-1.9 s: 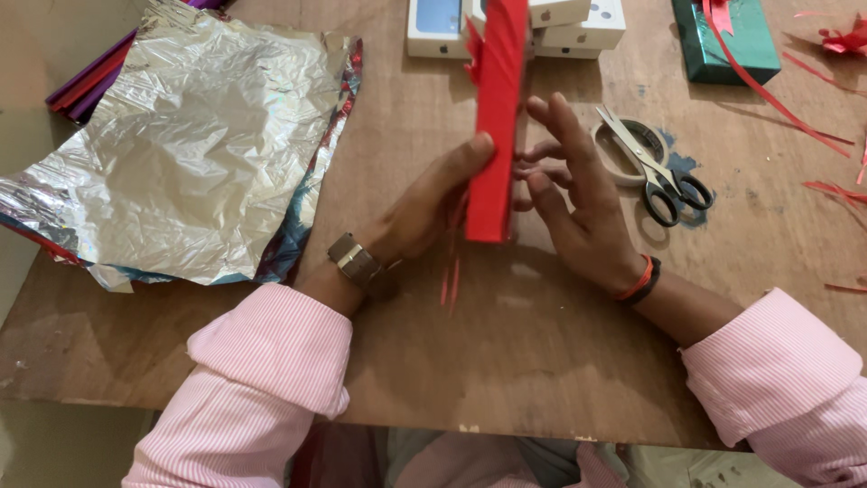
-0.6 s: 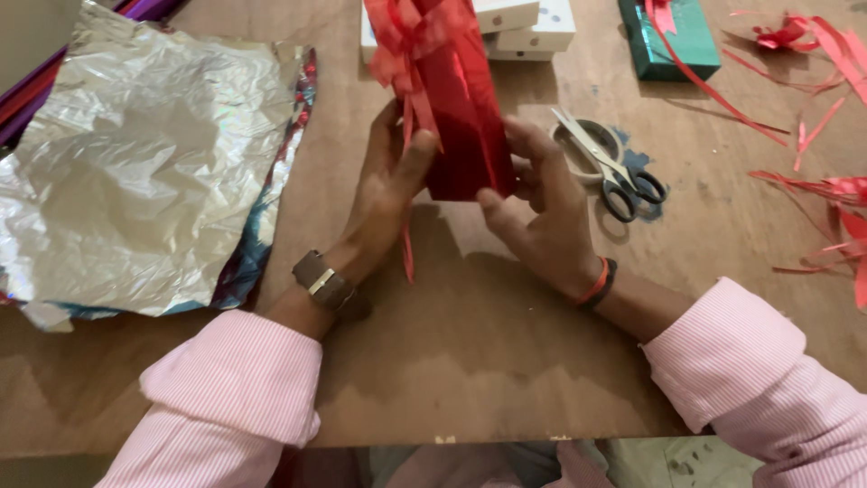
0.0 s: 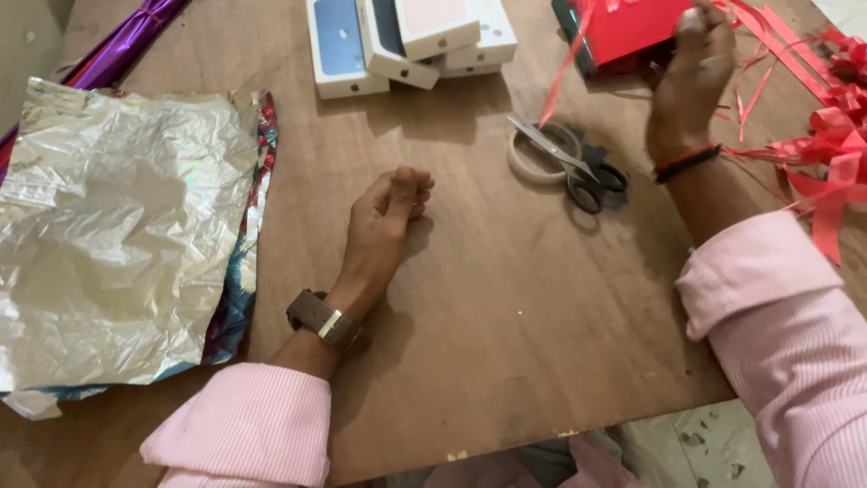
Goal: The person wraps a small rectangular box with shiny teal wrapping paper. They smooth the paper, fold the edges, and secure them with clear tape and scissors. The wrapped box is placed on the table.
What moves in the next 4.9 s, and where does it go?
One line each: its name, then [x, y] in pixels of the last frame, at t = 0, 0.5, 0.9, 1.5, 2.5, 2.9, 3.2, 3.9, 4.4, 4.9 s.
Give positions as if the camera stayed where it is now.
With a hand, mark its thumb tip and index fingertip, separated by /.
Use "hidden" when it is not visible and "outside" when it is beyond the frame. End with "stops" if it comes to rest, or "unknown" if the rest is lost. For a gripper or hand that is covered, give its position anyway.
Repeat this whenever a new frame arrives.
red gift box with bow: [634, 24] [688, 27] [697, 16] [650, 58] [650, 58] [650, 58] [650, 58] [650, 58] hidden hidden
teal and silver wrapping sheet: [122, 237] [122, 237] [122, 237] [122, 237] [122, 237] [120, 239] [120, 229] [235, 251] [295, 244] [319, 242]
left hand: [404, 173]/[431, 185] [414, 174]/[434, 193] [414, 174]/[434, 196] [425, 178]/[429, 178] [280, 283]/[244, 256] [182, 333]/[164, 336] [169, 298]/[162, 301] [375, 293]/[383, 277] [409, 339]/[424, 304] [319, 390]/[325, 370]
right hand: [695, 15]/[686, 11] outside/[733, 15] outside [504, 155]/[497, 158] [437, 222]/[435, 217] [437, 226]/[436, 221] [440, 225]/[438, 220] [433, 257]/[416, 210] [450, 246]/[422, 231] [479, 224]/[441, 199]

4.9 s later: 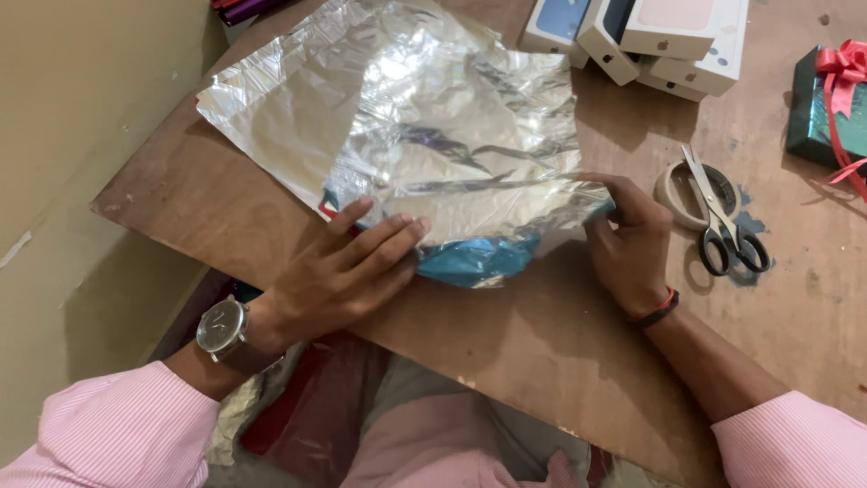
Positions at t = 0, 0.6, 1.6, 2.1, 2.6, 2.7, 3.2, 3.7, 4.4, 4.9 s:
teal and silver wrapping sheet: [461, 152] [540, 157] [595, 259] [579, 268] [576, 264] [575, 263] [569, 263] [568, 263] [550, 267] [565, 272]
red and silver wrapping sheet: [325, 95] [345, 104] [363, 85] [363, 92] [361, 91] [362, 88] [362, 90] [352, 90] [359, 68] [359, 68]
black-handled scissors: [719, 218] [719, 218] [719, 218] [719, 218] [719, 218] [719, 218] [719, 218] [719, 218] [719, 218] [765, 213]
roll of tape: [696, 194] [696, 194] [696, 194] [696, 194] [696, 194] [696, 194] [696, 194] [696, 194] [696, 194] [739, 193]
left hand: [394, 269]/[407, 258] [300, 179]/[301, 170] [257, 143]/[260, 134] [298, 161]/[281, 154] [306, 180]/[299, 164] [303, 172]/[292, 141] [306, 182]/[300, 152] [291, 188]/[284, 151] [439, 249]/[447, 206] [531, 263]/[537, 210]
right hand: [602, 218]/[582, 175] [682, 175]/[679, 155] [731, 320]/[749, 298] [710, 340]/[723, 303] [715, 334]/[722, 302] [711, 335]/[720, 303] [705, 334]/[708, 305] [703, 337]/[703, 305] [728, 343]/[731, 302] [824, 184]/[798, 171]

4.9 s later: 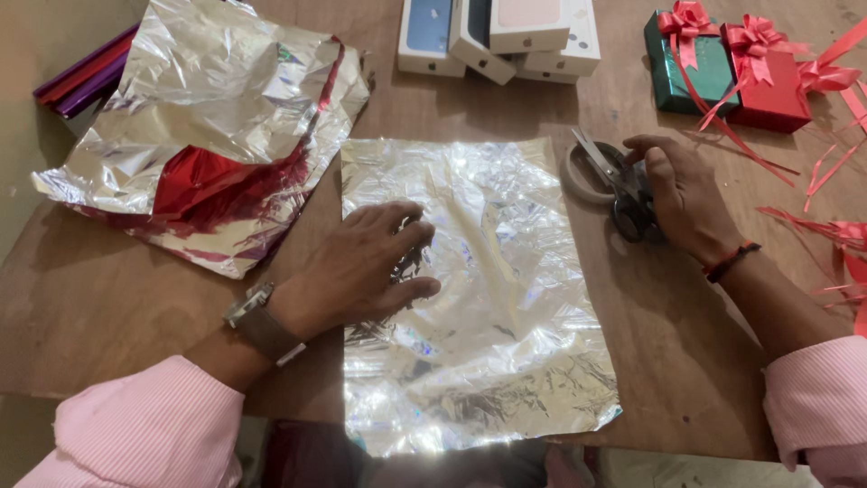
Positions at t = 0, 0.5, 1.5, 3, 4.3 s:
teal and silver wrapping sheet: [467, 287] [492, 265] [486, 229] stops
black-handled scissors: [618, 187] [664, 167] [662, 159] stops
roll of tape: [596, 172] [653, 146] stops
left hand: [434, 288]/[427, 235] [459, 261]/[455, 211] [502, 346]/[517, 285] [500, 350]/[517, 272] [501, 345]/[516, 268]
right hand: [655, 150]/[637, 142] [675, 139]/[686, 136] [499, 240]/[466, 198] [407, 174]/[383, 144] [402, 101]/[417, 97]

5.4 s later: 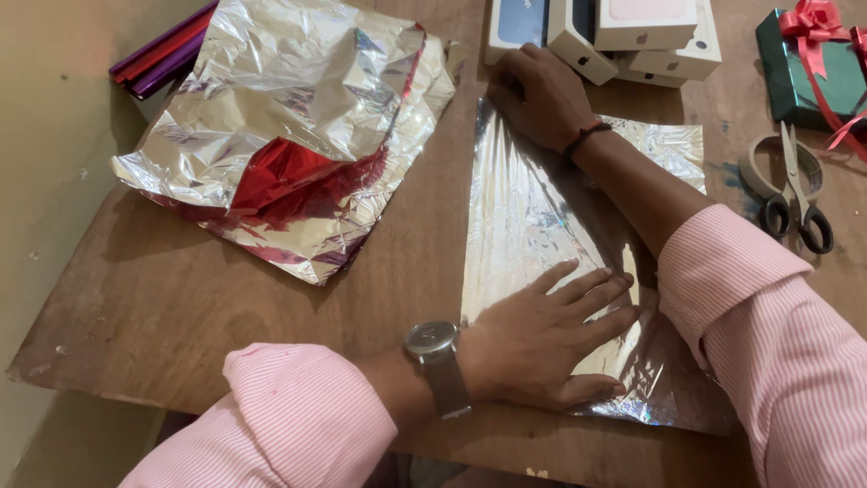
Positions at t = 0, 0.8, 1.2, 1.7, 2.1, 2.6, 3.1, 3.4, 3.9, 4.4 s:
left hand: [618, 390]/[636, 305] [620, 390]/[634, 305] [624, 390]/[635, 302] [622, 391]/[639, 305] [623, 391]/[635, 302] [624, 395]/[637, 304] [624, 391]/[635, 303] [631, 393]/[639, 299] [545, 355]/[532, 240] [541, 359]/[533, 243]
right hand: [492, 89]/[498, 77] [510, 204]/[479, 145] [505, 168]/[482, 110] [555, 227]/[496, 193] [548, 212]/[507, 158] [561, 159]/[542, 95] [579, 213]/[558, 159] [603, 185]/[601, 124] [604, 182]/[601, 121] [553, 339]/[556, 243]

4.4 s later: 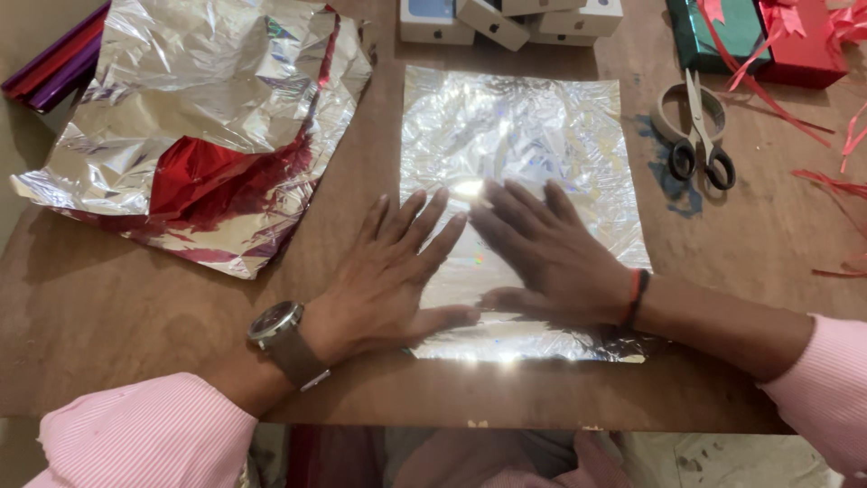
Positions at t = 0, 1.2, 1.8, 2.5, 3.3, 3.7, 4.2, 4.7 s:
pink iPhone box: [542, 4] [542, 4] [542, 4] [542, 4] [542, 4] [542, 4] outside [555, 105]
left hand: [472, 319]/[456, 210] [477, 343]/[470, 239] [435, 352]/[430, 246] [435, 356]/[426, 240] [477, 300]/[469, 198] [471, 289]/[455, 187] [471, 275]/[452, 200] [435, 199]/[417, 141]
right hand: [486, 300]/[481, 208] [551, 324]/[548, 220] [515, 334]/[490, 209] [565, 377]/[539, 265] [618, 389]/[583, 280] [576, 80]/[594, 37] outside [655, 86]/[630, 87]

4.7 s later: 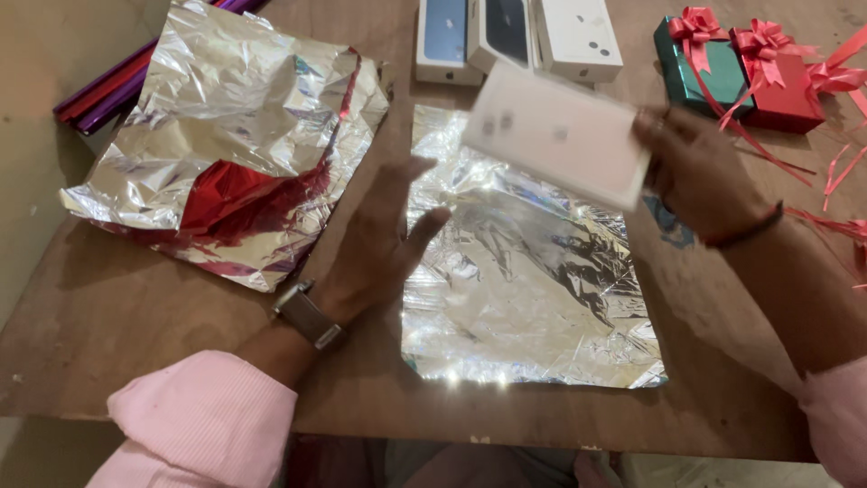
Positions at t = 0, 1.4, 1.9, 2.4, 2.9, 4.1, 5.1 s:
pink iPhone box: [558, 136] [580, 247] [583, 252] [576, 261] [575, 257] [566, 260] [552, 261]
left hand: [448, 217]/[432, 164] [510, 292]/[515, 189] [512, 298]/[518, 189] [518, 277]/[503, 186] [516, 279]/[496, 201] [512, 280]/[497, 204] [504, 281]/[496, 204]
right hand: [648, 121]/[626, 121] [625, 218]/[594, 192] [626, 217]/[596, 193] [639, 223]/[630, 197] [654, 383]/[629, 347] [637, 356]/[625, 320] [596, 316]/[574, 293]

